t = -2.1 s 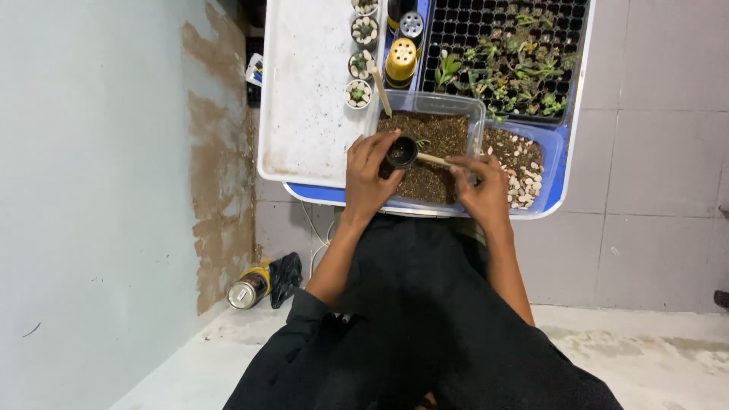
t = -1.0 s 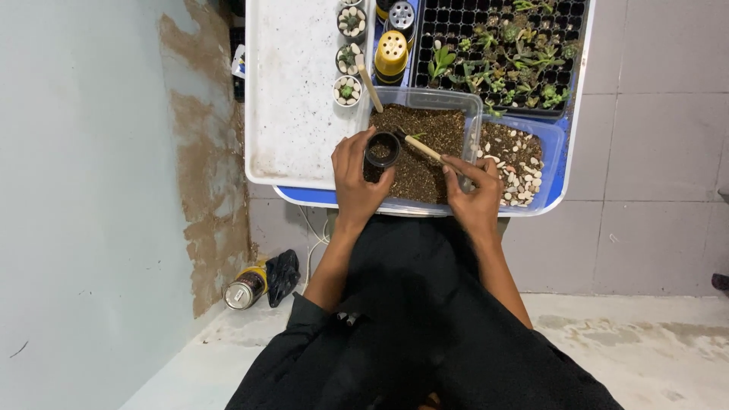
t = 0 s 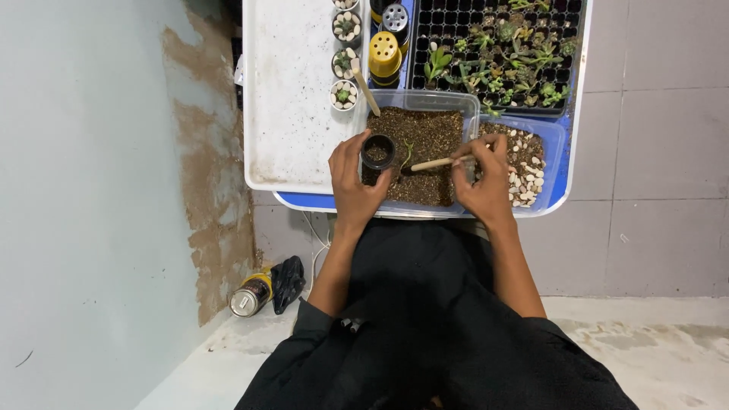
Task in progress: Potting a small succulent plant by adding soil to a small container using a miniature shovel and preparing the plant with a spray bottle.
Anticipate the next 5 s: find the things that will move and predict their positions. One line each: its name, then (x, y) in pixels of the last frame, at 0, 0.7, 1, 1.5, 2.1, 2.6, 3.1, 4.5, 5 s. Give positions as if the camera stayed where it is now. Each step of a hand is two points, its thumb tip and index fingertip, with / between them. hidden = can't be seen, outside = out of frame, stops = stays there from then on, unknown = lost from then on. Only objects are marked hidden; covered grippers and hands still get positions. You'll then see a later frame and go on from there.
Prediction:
miniature shovel with wooden handle and black blade: (435, 164) (434, 159) (426, 151) (428, 162) (430, 172) (432, 168) (464, 153) (505, 147) (442, 166)
left hand: (386, 162)/(369, 129) (374, 157)/(351, 127) (377, 159)/(351, 127) (378, 159)/(356, 128) (381, 160)/(361, 127) (377, 159)/(360, 128) (376, 160)/(361, 126) (394, 171)/(385, 132) (394, 169)/(385, 129)
right hand: (458, 163)/(455, 157) (463, 158)/(461, 157) (455, 158)/(450, 153) (451, 171)/(443, 162) (437, 181)/(431, 164) (451, 177)/(446, 164) (483, 163)/(481, 154) (569, 142)/(555, 141) (468, 157)/(462, 153)

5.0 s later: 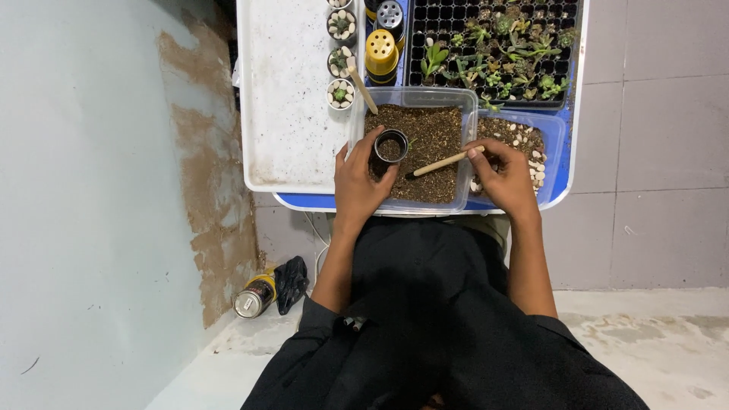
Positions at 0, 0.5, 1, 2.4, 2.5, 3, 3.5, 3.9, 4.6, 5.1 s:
miniature shovel with wooden handle and black blade: (442, 163) (443, 164) (464, 157) (447, 145) (468, 142) (440, 161) (445, 161) (454, 163) (458, 154) (469, 147)
right hand: (468, 153)/(462, 148) (474, 151)/(462, 152) (510, 137)/(494, 139) (483, 151)/(481, 139) (509, 144)/(504, 133) (471, 148)/(465, 144) (476, 146)/(465, 145) (488, 139)/(474, 144) (509, 135)/(494, 138) (524, 132)/(509, 136)

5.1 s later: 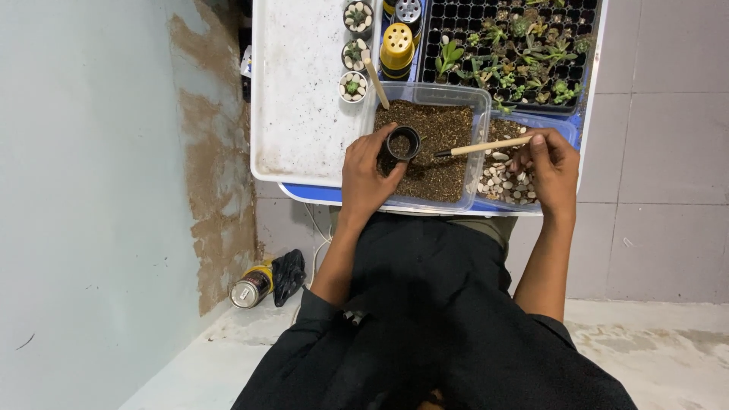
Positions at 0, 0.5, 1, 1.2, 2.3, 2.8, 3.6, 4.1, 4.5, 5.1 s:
miniature shovel with wooden handle and black blade: (478, 147) (483, 147) (487, 127) (455, 124) (482, 127) (502, 137) (463, 145) (486, 151) (464, 160) (460, 162)
left hand: (401, 162)/(395, 126) (398, 159)/(387, 124) (398, 159)/(387, 125) (399, 159)/(388, 126) (399, 159)/(387, 125) (402, 162)/(392, 128) (403, 164)/(398, 128) (404, 160)/(399, 151) (410, 160)/(403, 153) (409, 159)/(403, 146)
right hand: (535, 134)/(519, 137) (542, 136)/(527, 143) (542, 129)/(534, 126) (491, 132)/(489, 126) (527, 145)/(524, 140) (556, 144)/(547, 139) (494, 147)/(493, 140) (523, 128)/(516, 129) (500, 138)/(486, 143) (492, 142)/(478, 147)

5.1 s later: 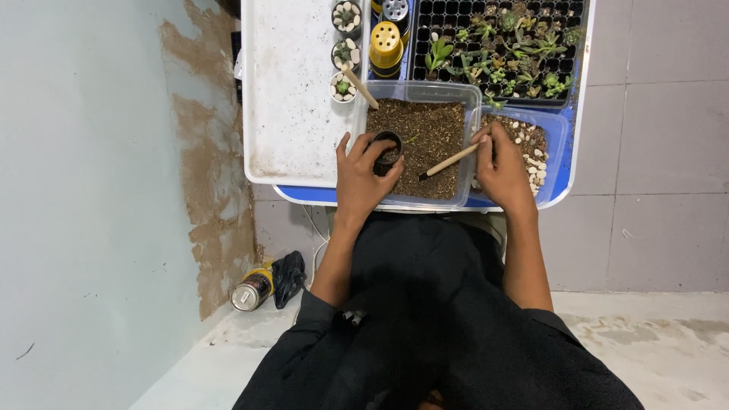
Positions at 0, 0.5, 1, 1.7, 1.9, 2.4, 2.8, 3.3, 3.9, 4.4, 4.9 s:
miniature shovel with wooden handle and black blade: (452, 159) (452, 162) (449, 166) (448, 160) (447, 161) (452, 158) (481, 140) (494, 135) (445, 160) (470, 151) (498, 144)
left hand: (401, 157)/(395, 145) (399, 160)/(385, 127) stops
right hand: (483, 138)/(469, 144) (469, 145)/(470, 150) (470, 150)/(468, 158) (468, 151)/(469, 156) (467, 153)/(465, 156) (478, 150)/(472, 154) (530, 138)/(516, 142) (543, 135)/(528, 140) (465, 153)/(464, 152) (514, 138)/(504, 146) (547, 135)/(534, 141)

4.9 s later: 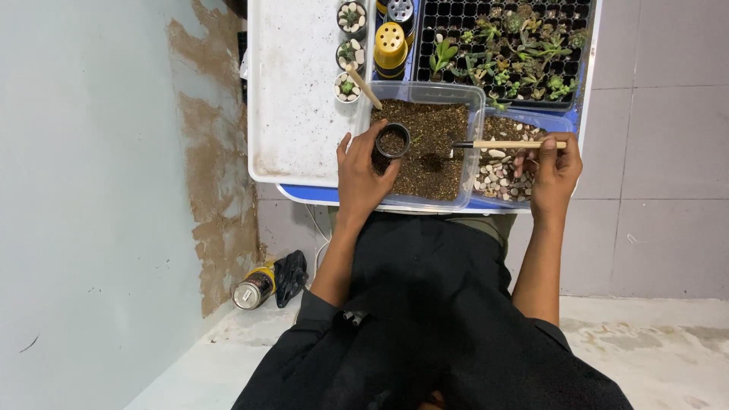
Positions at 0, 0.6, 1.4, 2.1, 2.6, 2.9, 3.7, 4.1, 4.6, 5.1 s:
miniature shovel with wooden handle and black blade: (501, 145) (490, 145) (502, 140) (477, 135) (464, 154) (458, 160) (457, 161) (455, 160) (449, 164) (448, 166)
left hand: (396, 159)/(386, 121) (397, 159)/(387, 121) (395, 164)/(393, 125) (397, 165)/(394, 126) (403, 159)/(397, 154) (403, 159)/(397, 148) (397, 160)/(393, 139) (394, 162)/(385, 120) (394, 160)/(386, 116) (394, 160)/(386, 124)
right hand: (551, 136)/(537, 142) (535, 138)/(526, 141) (551, 135)/(535, 139) (512, 138)/(511, 128) (489, 133)/(485, 139) (474, 143)/(473, 148) (484, 137)/(478, 146) (479, 138)/(476, 147) (468, 152)/(462, 153) (450, 171)/(448, 161)

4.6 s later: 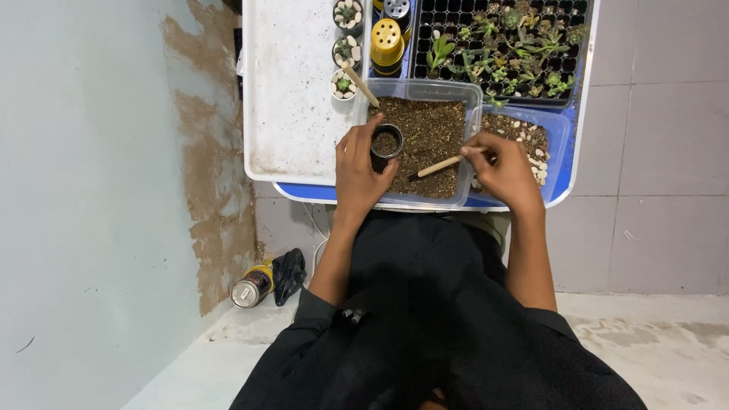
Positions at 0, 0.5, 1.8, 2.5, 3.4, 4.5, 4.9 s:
miniature shovel with wooden handle and black blade: (447, 163) (445, 165) (447, 159) (443, 159) (472, 146) (486, 129) (451, 158)
left hand: (391, 159)/(382, 114) (391, 158)/(383, 122) (391, 159)/(382, 113) (392, 158)/(380, 111) (386, 152)/(365, 111) (401, 163)/(394, 153) (400, 158)/(394, 148)
right hand: (466, 150)/(460, 151) (448, 169)/(446, 160) (435, 171)/(442, 160) (434, 171)/(438, 160) (469, 150)/(475, 143) (491, 133)/(489, 124) (446, 166)/(448, 160)

